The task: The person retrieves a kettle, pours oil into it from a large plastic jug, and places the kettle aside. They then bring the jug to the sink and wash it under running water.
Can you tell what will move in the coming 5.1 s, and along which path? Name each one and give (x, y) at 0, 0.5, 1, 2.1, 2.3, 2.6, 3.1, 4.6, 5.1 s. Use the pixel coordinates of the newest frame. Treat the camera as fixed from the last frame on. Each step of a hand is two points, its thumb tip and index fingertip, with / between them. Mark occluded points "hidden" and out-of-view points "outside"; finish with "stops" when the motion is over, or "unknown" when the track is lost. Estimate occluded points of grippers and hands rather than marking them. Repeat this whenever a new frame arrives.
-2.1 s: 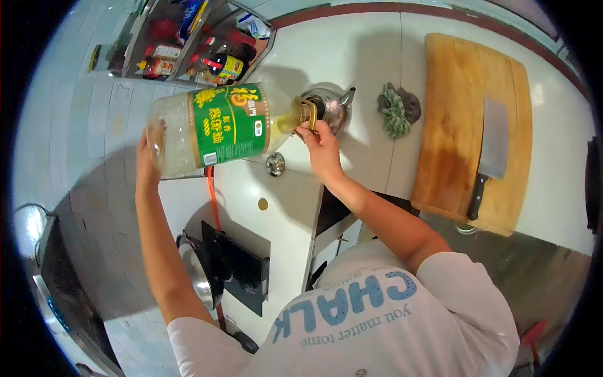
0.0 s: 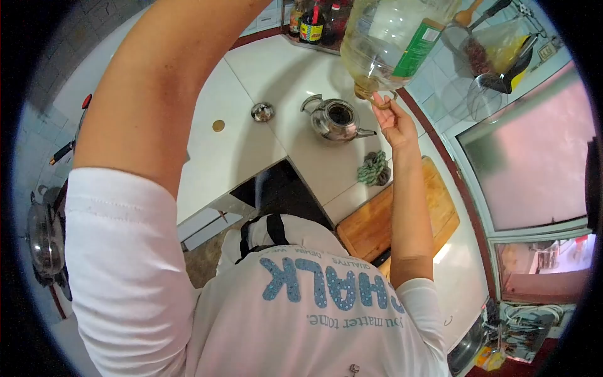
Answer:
large clear plastic oil jug with green label: hidden hidden (360, 32) (326, 30) (329, 23) (331, 16) (334, 9) outside (337, 5)

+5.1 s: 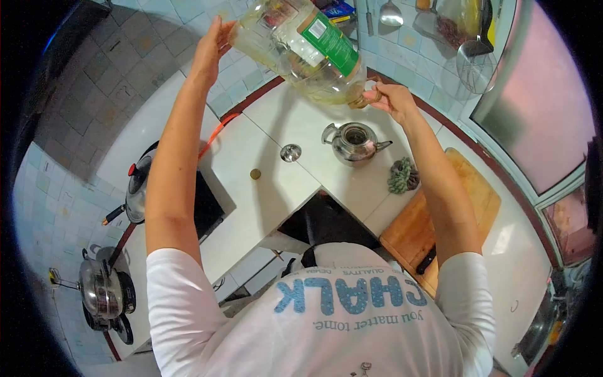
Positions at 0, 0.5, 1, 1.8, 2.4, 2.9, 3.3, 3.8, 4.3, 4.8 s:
large clear plastic oil jug with green label: (301, 49) (309, 46) (314, 48) (314, 48) (317, 50) (320, 53) (318, 52) (316, 50) stops
left hand: (216, 21)/(235, 22) (226, 17)/(242, 19) (225, 20)/(235, 16) (226, 22)/(236, 16) (239, 23)/(245, 16) (239, 13)/(253, 16) (236, 9)/(254, 15) (239, 15)/(249, 13) (244, 21)/(254, 10) (248, 29)/(257, 12)

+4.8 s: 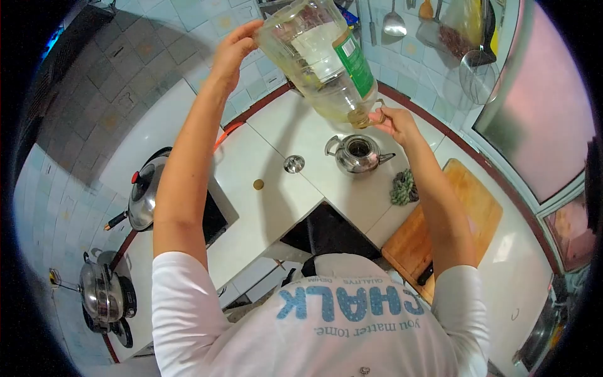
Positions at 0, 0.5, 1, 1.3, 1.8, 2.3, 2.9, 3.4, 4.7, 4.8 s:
large clear plastic oil jug with green label: (319, 59) (320, 72) (321, 106) (321, 104) (324, 103) (331, 102) (330, 92) (332, 82) stops
left hand: (253, 42)/(262, 24) (257, 58)/(264, 40) (275, 111)/(276, 87) (277, 110)/(276, 82) (283, 106)/(280, 81) (293, 103)/(288, 75) (291, 88)/(284, 66) (287, 67)/(276, 40) (289, 59)/(283, 32) (288, 59)/(282, 32)
right hand: (383, 105)/(377, 110) (381, 113)/(375, 118) (378, 139)/(372, 142) (375, 139)/(369, 142) (375, 140)/(370, 144) (376, 144)/(371, 149) (379, 133)/(373, 138) (381, 119)/(377, 124) stops

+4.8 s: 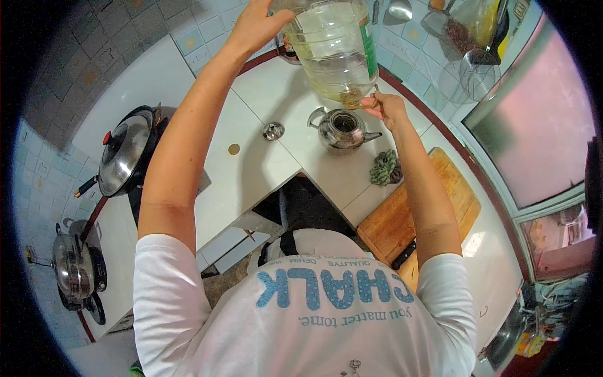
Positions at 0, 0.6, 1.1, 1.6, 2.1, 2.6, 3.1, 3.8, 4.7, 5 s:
large clear plastic oil jug with green label: (332, 43) (330, 44) (329, 45) (329, 45) (316, 21) outside outside outside (319, 3) (321, 3)
left hand: (289, 14)/outside (287, 17)/outside (286, 18)/outside (284, 19)/outside outside outside outside outside outside outside
right hand: (375, 91)/(369, 96) (374, 92)/(368, 97) (375, 93)/(368, 97) (374, 92)/(368, 96) (378, 71)/(371, 77) (382, 45)/(373, 50) (385, 46)/(376, 50) (386, 50)/(378, 54) (387, 55)/(379, 60) (388, 55)/(379, 60)

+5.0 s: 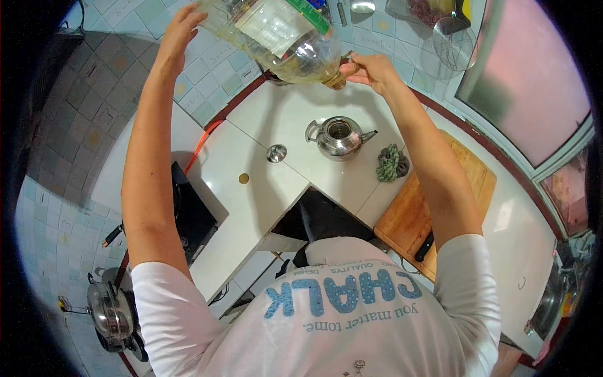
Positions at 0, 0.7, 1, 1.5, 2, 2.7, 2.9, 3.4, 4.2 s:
large clear plastic oil jug with green label: (273, 27) (275, 28) (275, 30) (279, 34) (285, 49) (298, 56) stops
left hand: (197, 20)/(194, 9) (193, 29)/(195, 15) (204, 12)/(201, 6) (203, 26)/(203, 14) (228, 33)/(225, 22) (241, 39)/(238, 28) (244, 37)/(241, 27) (241, 37)/(238, 28) (239, 38)/(235, 29)
right hand: (352, 55)/(347, 62) (353, 54)/(348, 62) (353, 56)/(348, 64) (353, 62)/(348, 69) (351, 78)/(347, 87) (355, 89)/(352, 95) stops

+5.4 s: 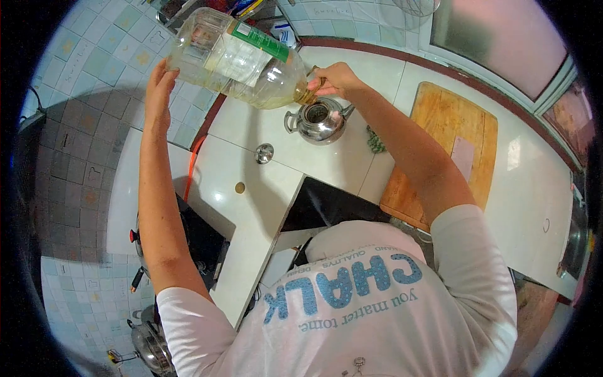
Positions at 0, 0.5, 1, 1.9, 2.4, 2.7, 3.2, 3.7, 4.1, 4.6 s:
large clear plastic oil jug with green label: (239, 59) (238, 60) (238, 61) (239, 58) (247, 64) (253, 81) (250, 80) (258, 76) (257, 69) (258, 68)
left hand: (174, 67)/(170, 57) (172, 69)/(168, 59) (170, 70)/(168, 58) (173, 67)/(168, 56) (185, 77)/(177, 65) (207, 97)/(193, 82) (207, 95)/(192, 87) (219, 85)/(200, 77) (217, 74)/(198, 67) (218, 72)/(197, 63)
right hand: (314, 70)/(313, 78) (314, 70)/(313, 78) (314, 70)/(314, 78) (314, 68)/(314, 75) (316, 76)/(316, 83) (322, 89)/(319, 95) (319, 85)/(318, 91) (325, 90)/(321, 98) stops

